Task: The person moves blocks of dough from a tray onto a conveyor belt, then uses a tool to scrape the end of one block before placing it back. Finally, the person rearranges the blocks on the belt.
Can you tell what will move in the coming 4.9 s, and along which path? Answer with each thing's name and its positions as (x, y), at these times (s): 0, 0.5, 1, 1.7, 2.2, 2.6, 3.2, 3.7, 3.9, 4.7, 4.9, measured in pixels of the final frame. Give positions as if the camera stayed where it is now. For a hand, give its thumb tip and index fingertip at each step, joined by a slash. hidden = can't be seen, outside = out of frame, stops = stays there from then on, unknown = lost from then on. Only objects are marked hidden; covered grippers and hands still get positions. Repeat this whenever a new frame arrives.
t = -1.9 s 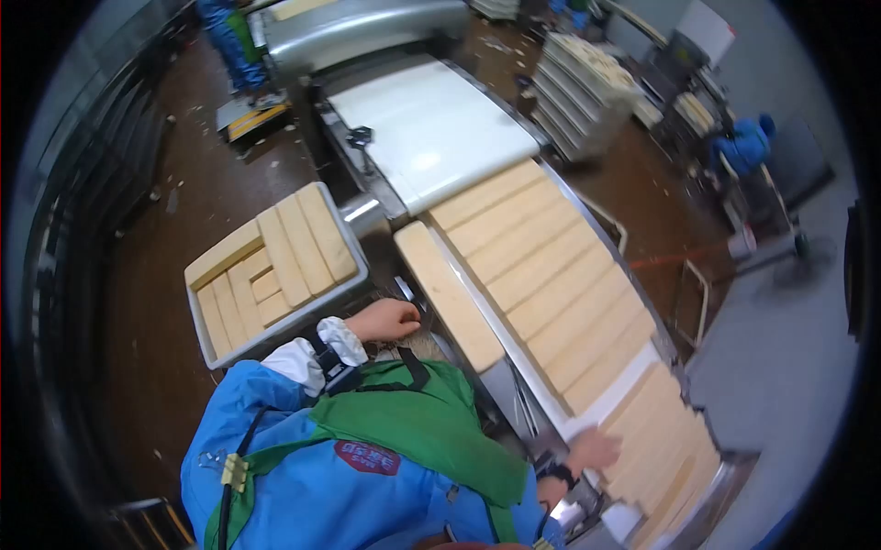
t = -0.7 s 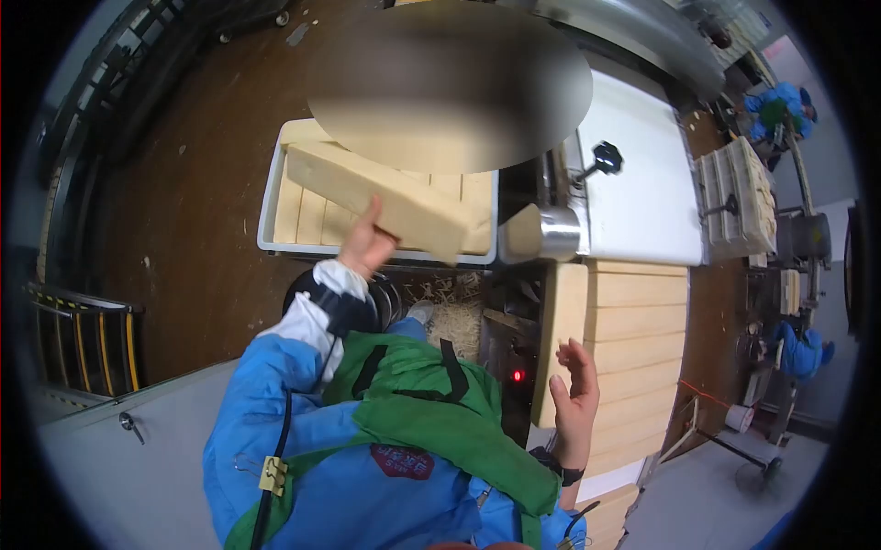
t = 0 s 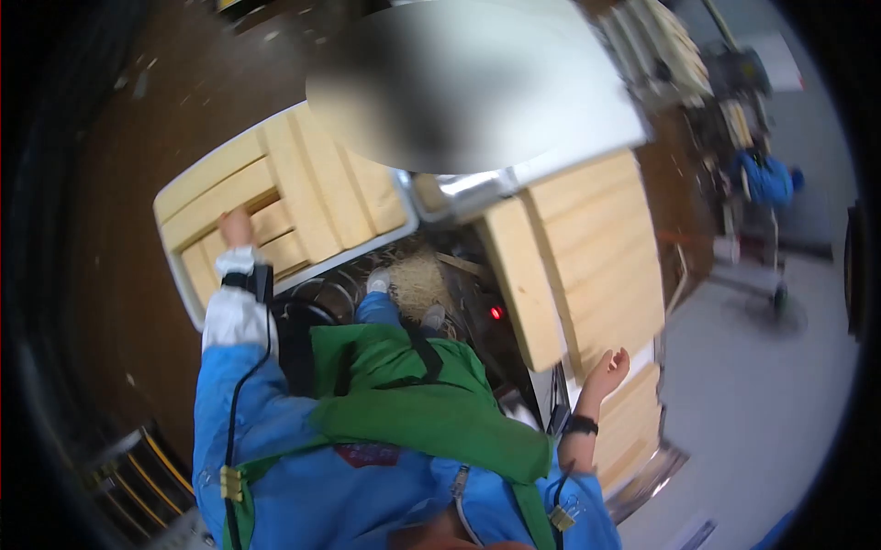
pale dough block: hidden (676, 432) (688, 452) stops
pale dough block: hidden (627, 423) (627, 423) (650, 433) (671, 447) (690, 470) stops
pale dough block: hidden (637, 440) (637, 440) (637, 440) (637, 440) (632, 429) (623, 400) (616, 362) (614, 342) stops
pale dough block: hidden hidden (665, 469) (665, 469) (665, 469) (665, 469) (665, 469) (665, 469) (660, 458) (636, 411) (636, 396)
left hand: (240, 203)/(232, 204) (542, 310)/(551, 298) (599, 362)/(597, 350) (597, 353)/(595, 340) (600, 369)/(598, 352) (597, 362)/(593, 351) (595, 374)/(589, 370) (590, 373)/(585, 369) (594, 377)/(589, 373) stops
right hand: (610, 352)/(623, 350) (592, 414)/(602, 426) (610, 415)/(612, 401) (594, 417)/(606, 430) (611, 416)/(610, 403) (608, 415)/(622, 424) (614, 435)/(610, 416) (609, 401)/(612, 397) (609, 429)/(620, 445) (606, 419)/(603, 410) (606, 409)/(609, 405)

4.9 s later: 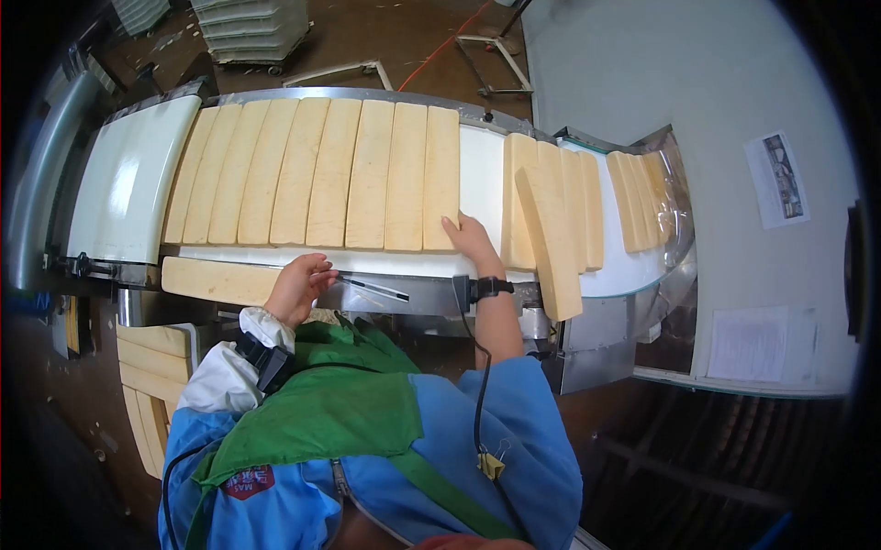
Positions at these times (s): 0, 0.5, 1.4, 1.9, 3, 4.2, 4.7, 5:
pale dough block: (551, 242) (514, 187) (138, 456) (169, 444) stops
pale dough block: (442, 179) (411, 177) stops
pale dough block: (518, 199) (518, 199) hidden hidden (468, 186) (404, 176) stops
pale dough block: hidden hidden hidden hidden (499, 201) (493, 194) (472, 190) (438, 179)
left hand: (318, 256)/(323, 258) (326, 260)/(331, 257) (144, 459)/(144, 454) (176, 449)/(177, 448) (281, 250)/(287, 249) (270, 234)/(243, 223) (271, 236)/(252, 222) (294, 246)/(278, 225)
right hand: (444, 225)/(455, 215) (525, 237)/(553, 217) (179, 347)/(160, 325) unknown

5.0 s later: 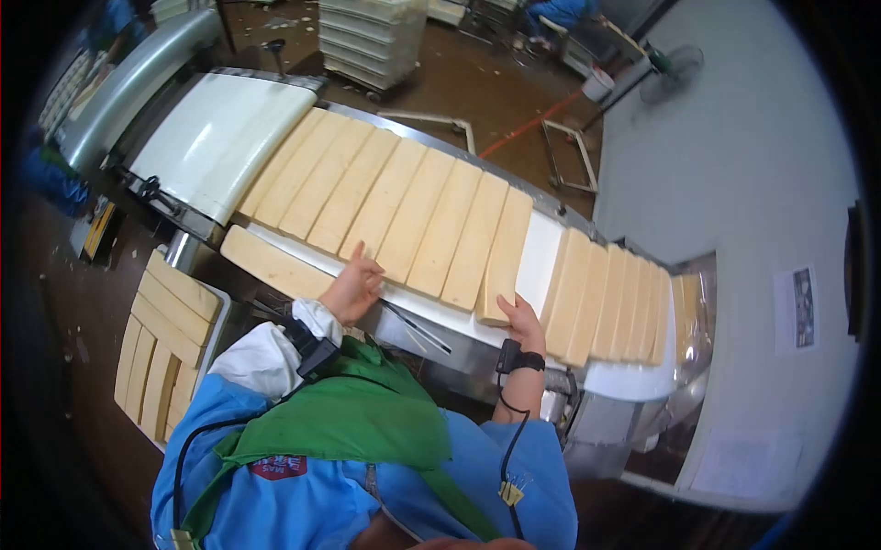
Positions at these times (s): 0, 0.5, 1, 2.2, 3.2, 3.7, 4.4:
pale dough block: (505, 254) (484, 234) stops
pale dough block: (567, 293) (548, 288) (525, 270) (170, 403) stops
pale dough block: hidden hidden hidden hidden (540, 280) (525, 280) (460, 234)
left hand: (378, 270)/(362, 245) (382, 275)/(367, 251) (389, 282)/(388, 265) (168, 410)/(159, 392) (338, 298)/(346, 284) (423, 286)/(423, 278) (412, 280)/(416, 278)
right hand: (501, 294)/(502, 290) (521, 327)/(553, 327) (517, 282)/(517, 278) (251, 333)/(247, 316) (520, 326)/(553, 324) (498, 309)/(535, 305) (488, 286)/(513, 278)

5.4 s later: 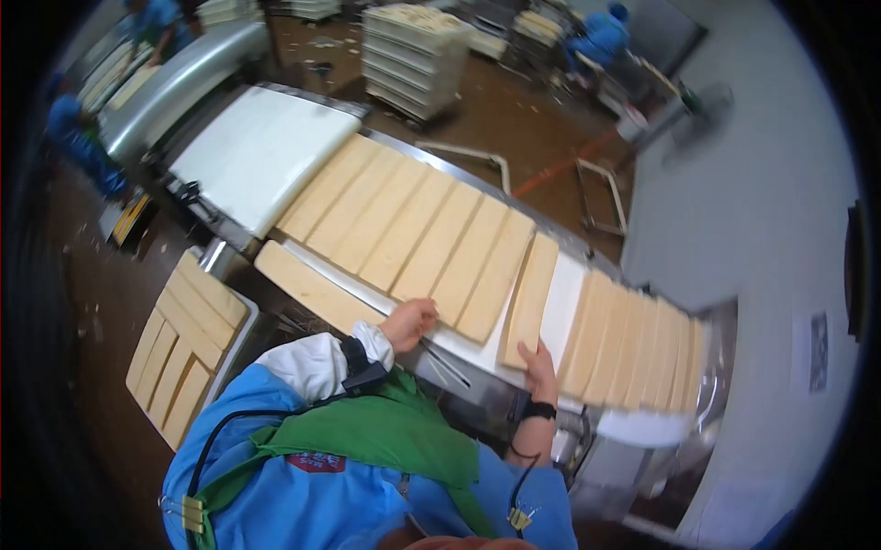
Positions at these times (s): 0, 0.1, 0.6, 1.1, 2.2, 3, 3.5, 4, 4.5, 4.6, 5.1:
pale dough block: (530, 300) (514, 289) (470, 299) stops
pale dough block: (584, 334) (584, 334) (575, 323) (547, 317) (506, 288) stops
pale dough block: (603, 344) (603, 344) (603, 344) (603, 344) (564, 333) (530, 299) (492, 274) stops
pale dough block: hidden hidden hidden hidden (597, 343) (597, 343) (586, 329) (579, 326) (557, 305) (557, 306) (485, 287)
pale dough block: hidden hidden hidden hidden hidden hidden (605, 347) (605, 347) (605, 347) (605, 347) (585, 338)
left hand: (433, 312)/(434, 304) (432, 309)/(432, 301) (422, 302)/(422, 304) (425, 308)/(424, 312) (416, 312)/(409, 316) (414, 316)/(412, 320) (424, 320)/(426, 322) (451, 338)/(455, 327) (456, 335)/(459, 319) stops
right hand: (518, 342)/(521, 330) (504, 328)/(509, 318) (550, 365)/(583, 367) (561, 353)/(549, 344) (540, 364)/(575, 357) (531, 331)/(530, 327) (547, 366)/(580, 367) (566, 357)/(557, 348) (531, 339)/(537, 331) (533, 344)/(550, 338) (546, 368)/(582, 362)

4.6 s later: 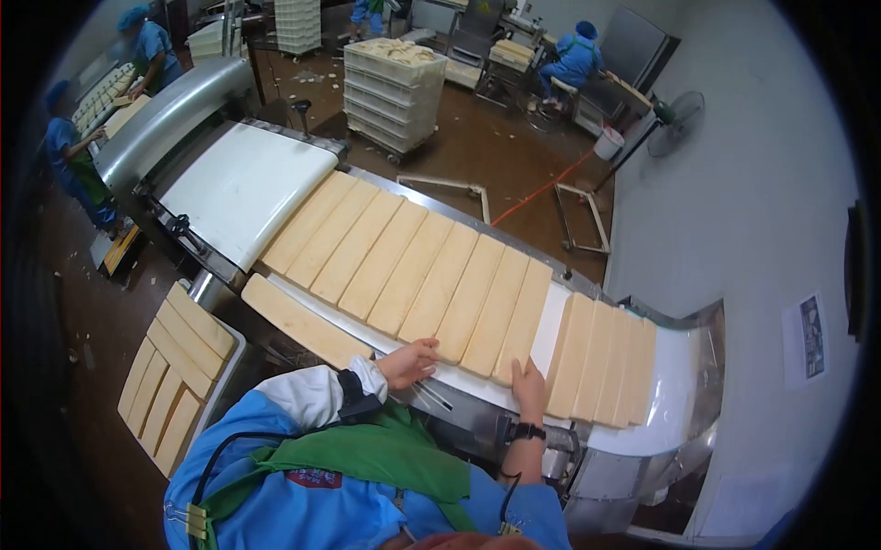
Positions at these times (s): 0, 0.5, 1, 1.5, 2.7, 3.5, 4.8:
pale dough block: (523, 322) (380, 254) stops
pale dough block: (570, 355) (556, 351) (538, 346) (519, 330) (436, 280) stops
pale dough block: (592, 362) (592, 362) (592, 362) (592, 362) (514, 340) (464, 294) (464, 294)
pale dough block: (613, 367) (613, 367) (613, 367) (613, 367) (613, 367) (560, 352) (534, 331)
left hand: (436, 357)/(438, 344) (437, 358)/(438, 349) (428, 354)/(428, 348) (423, 349)/(423, 346) (408, 345)/(409, 344) (410, 346)/(411, 344) (403, 343)/(404, 344)
right hand: (513, 364)/(530, 357) (528, 387)/(564, 378) (548, 380)/(543, 376) (534, 372)/(552, 365) (538, 380)/(538, 371) (551, 386)/(584, 385) (538, 367)/(542, 366)

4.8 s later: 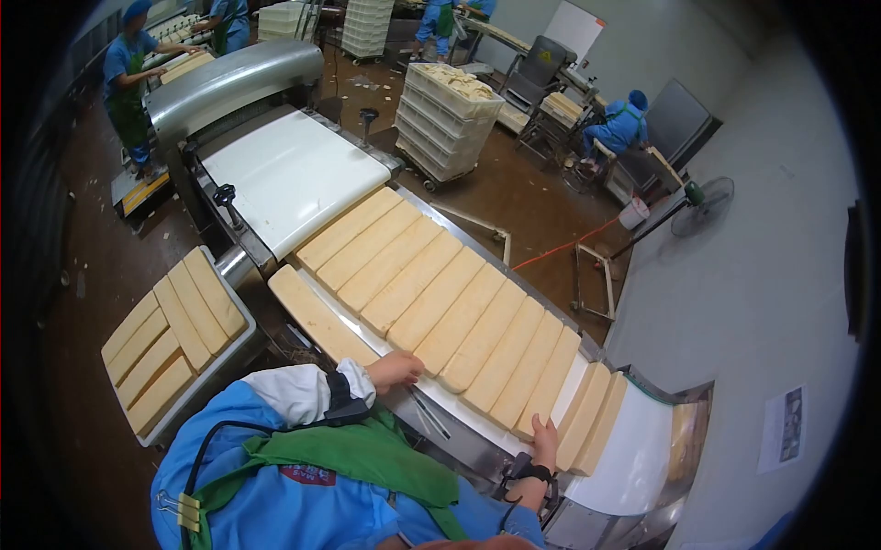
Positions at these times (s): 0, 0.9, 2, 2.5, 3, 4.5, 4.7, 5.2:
pale dough block: (582, 415) (581, 410) (552, 386) (552, 386) hidden hidden hidden hidden
pale dough block: (602, 423) (602, 423) (644, 410) (659, 420) (569, 382) (372, 289) (362, 283) (361, 283)
thin metal knife: (431, 417) (431, 417) (431, 417) (431, 417) (431, 417) (349, 356) (347, 356) (348, 339)
left hand: (423, 368)/(422, 369) (433, 370)/(433, 374) (435, 377)/(437, 374) (439, 387)/(441, 384) (478, 381)/(480, 376) (356, 280)/(376, 287) (344, 269)/(364, 274) (346, 268)/(365, 270)
right hand: (537, 414)/(538, 414) (574, 440)/(565, 433) (573, 450)/(594, 451) (577, 437)/(590, 445) (528, 402)/(537, 387) (378, 369)/(382, 369) (376, 367)/(380, 368) (382, 355)/(382, 355)

